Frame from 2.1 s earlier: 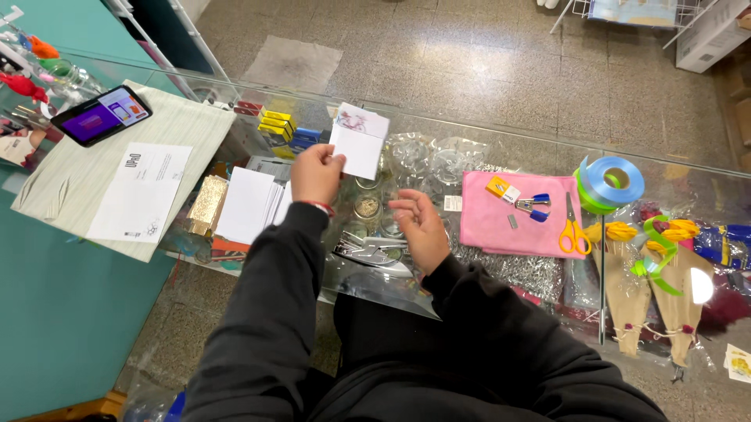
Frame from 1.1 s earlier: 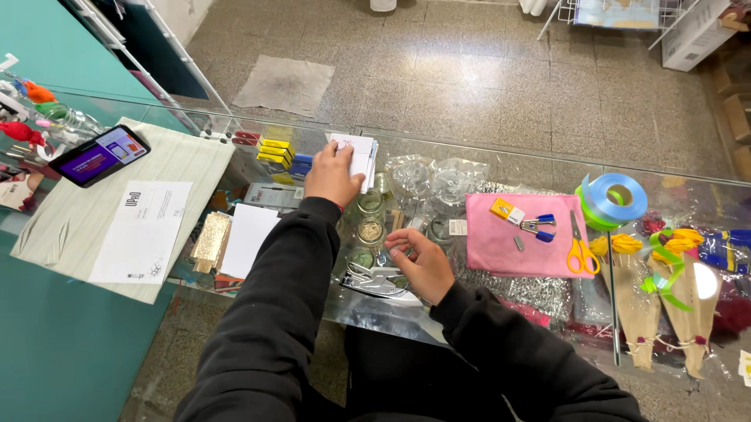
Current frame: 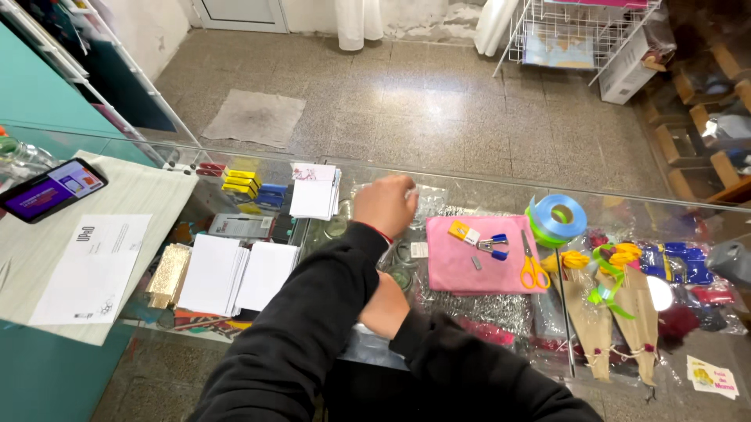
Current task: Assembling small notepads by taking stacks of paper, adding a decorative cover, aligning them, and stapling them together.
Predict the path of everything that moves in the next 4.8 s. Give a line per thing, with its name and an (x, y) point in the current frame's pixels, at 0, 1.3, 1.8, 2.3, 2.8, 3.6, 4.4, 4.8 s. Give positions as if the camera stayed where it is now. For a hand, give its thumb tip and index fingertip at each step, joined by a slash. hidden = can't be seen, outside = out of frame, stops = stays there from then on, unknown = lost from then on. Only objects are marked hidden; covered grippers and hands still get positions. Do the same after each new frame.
small stack of white paper: hidden hidden hidden hidden (194, 280) (187, 279) (262, 279) (289, 292)
left hand: (416, 196)/(412, 190) (232, 339)/(231, 343) (210, 319)/(192, 311) (214, 309)/(162, 284) (210, 306)/(164, 281) (198, 301)/(157, 277) (259, 306)/(234, 286) (304, 318)/(273, 294)
right hand: (342, 294)/(350, 286) (342, 332)/(343, 316) (338, 346)/(335, 332) (345, 332)/(336, 319) (347, 331)/(337, 313) (345, 333)/(335, 311) (335, 336)/(328, 314) (324, 350)/(319, 330)

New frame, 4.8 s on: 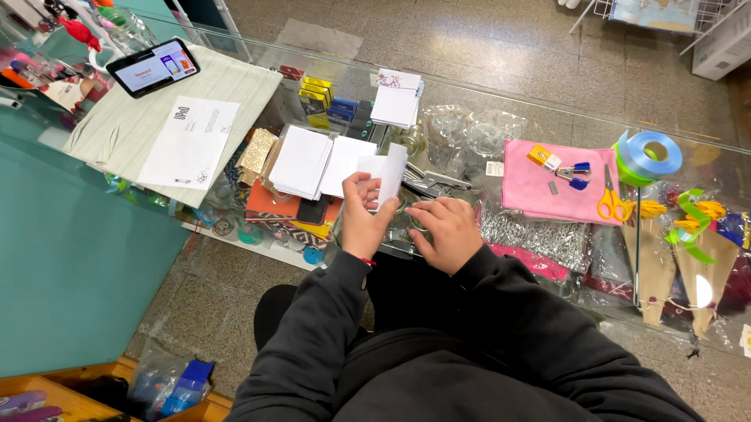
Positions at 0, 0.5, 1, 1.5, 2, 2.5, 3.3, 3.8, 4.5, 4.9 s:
small stack of white paper: (383, 176) (381, 176) (409, 195) (419, 208) stops
left hand: (394, 201)/(366, 176) (383, 198)/(360, 177) (425, 226)/(390, 182) (409, 216)/(397, 187) (405, 212)/(404, 199) (409, 214)/(406, 200) (408, 215)/(407, 200) (409, 215)/(410, 198) (280, 178)/(284, 166) (297, 168)/(287, 162)
right hand: (410, 231)/(408, 213) (397, 204)/(387, 188) (421, 216)/(422, 202) (438, 214)/(444, 194) (436, 209)/(431, 199) (437, 217)/(449, 182) (430, 224)/(446, 182) (438, 214)/(430, 208) stops

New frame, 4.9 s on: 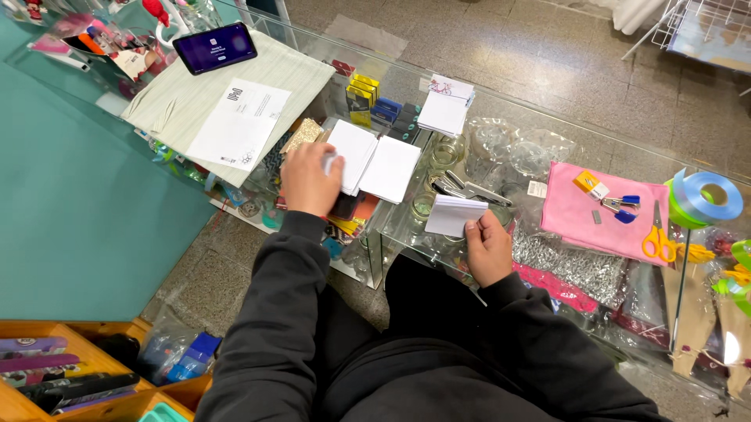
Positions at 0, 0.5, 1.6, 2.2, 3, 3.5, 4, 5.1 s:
small stack of white paper: hidden (348, 147) (363, 147) (461, 206) hidden hidden hidden hidden
left hand: (341, 161)/(332, 154) (358, 172)/(335, 156) (352, 156)/(337, 125) (444, 220)/(451, 211) (454, 227)/(455, 210) (449, 225)/(455, 215) (444, 224)/(445, 209) (305, 152)/(291, 135)
right hand: (475, 224)/(468, 221) (473, 221)/(466, 219) (476, 223)/(469, 222) (483, 223)/(486, 206) (478, 227)/(492, 201) (474, 225)/(474, 199) (466, 225)/(466, 219) (473, 220)/(466, 216)

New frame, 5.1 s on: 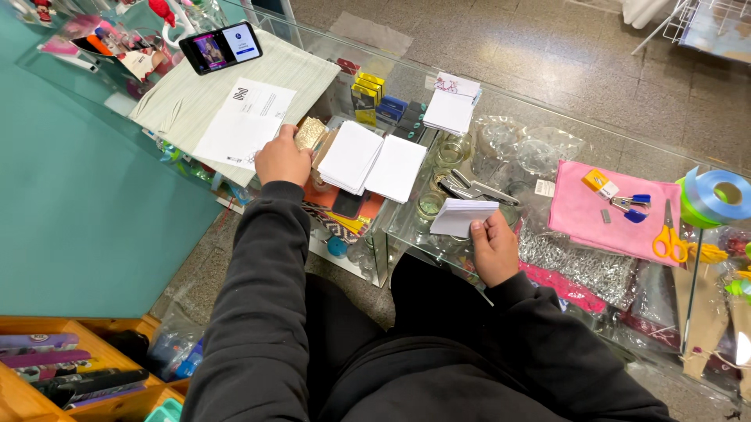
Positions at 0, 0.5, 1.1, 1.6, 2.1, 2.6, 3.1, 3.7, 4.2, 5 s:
small stack of white paper: (462, 218) (462, 220) (456, 229) (454, 236) (453, 237) (457, 226) (457, 232) stops
gold glitter cover: (310, 132) (378, 128) (463, 200) (464, 207) (465, 205) (453, 180) (443, 196) (348, 123) (331, 117) (453, 206)
left hand: (310, 152)/(296, 135) (362, 134)/(367, 118) (453, 215)/(470, 188) (463, 209)/(460, 201) (463, 207)/(457, 202) (454, 182)/(449, 184) (449, 180)/(449, 191) (353, 121)/(342, 119) (334, 117)/(324, 115) (456, 208)/(452, 203)

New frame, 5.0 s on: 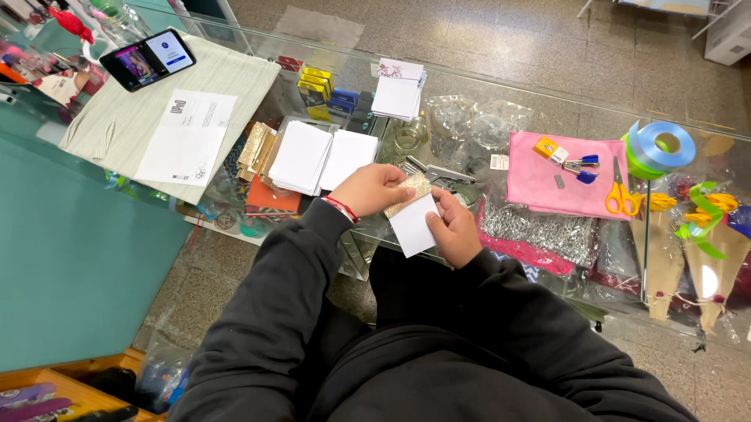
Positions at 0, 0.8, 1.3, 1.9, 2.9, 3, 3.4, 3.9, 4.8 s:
small stack of white paper: (414, 222) (425, 209) (442, 187) (434, 173) (389, 153) (388, 147) (397, 121) (419, 125) (427, 124)
gold glitter cover: (408, 192) (405, 189) (407, 190) (421, 204) (414, 180) (413, 173) (424, 149) (445, 155) (452, 154)
black and chrome stapler: (437, 173) (437, 173) (437, 173) hidden (437, 178) (436, 182) (446, 179) (454, 177) (463, 172)
left hand: (411, 194)/(408, 189) (419, 194)/(415, 188) (416, 185)/(411, 182) (420, 193)/(412, 189) (403, 177)/(399, 169) (401, 172)/(397, 165) (407, 150)/(399, 141) (431, 157)/(423, 152) (437, 161)/(429, 154)
right hand: (429, 213)/(424, 186) (447, 203)/(451, 176) (434, 203)/(424, 224) (430, 198)/(432, 198) (416, 192)/(439, 166) (415, 191)/(439, 167) (434, 192)/(439, 176) (430, 197)/(437, 176) (452, 186)/(439, 193)

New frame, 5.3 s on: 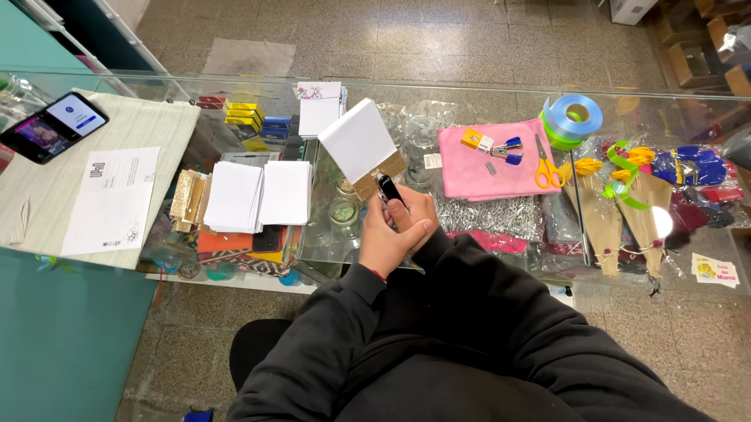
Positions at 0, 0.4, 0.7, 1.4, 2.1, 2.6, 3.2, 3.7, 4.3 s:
small stack of white paper: (358, 142) (357, 141) (350, 142) (310, 142) (327, 159) (363, 182) (341, 173) (315, 97) (319, 106)
gold glitter cover: (380, 173) (378, 174) (375, 170) (336, 176) (343, 189) (336, 170) (327, 146) (313, 64) (318, 79)
black and chrome stapler: (390, 191) (389, 190) (385, 189) (356, 209) stops
left hand: (433, 223)/(390, 193) (430, 222)/(389, 197) (376, 187)/(371, 182) (312, 173)/(311, 169) (342, 192)/(327, 181) (337, 200)/(336, 192) (312, 183)/(294, 158) (359, 206)/(363, 197) (356, 211)/(361, 205)
right hand: (388, 194)/(385, 215) (386, 194)/(384, 212) (383, 196)/(380, 207) (350, 230)/(369, 195) (353, 231)/(371, 188) (372, 197)/(386, 166) (349, 157)/(352, 151) (327, 79)/(331, 82) (330, 96)/(339, 99)

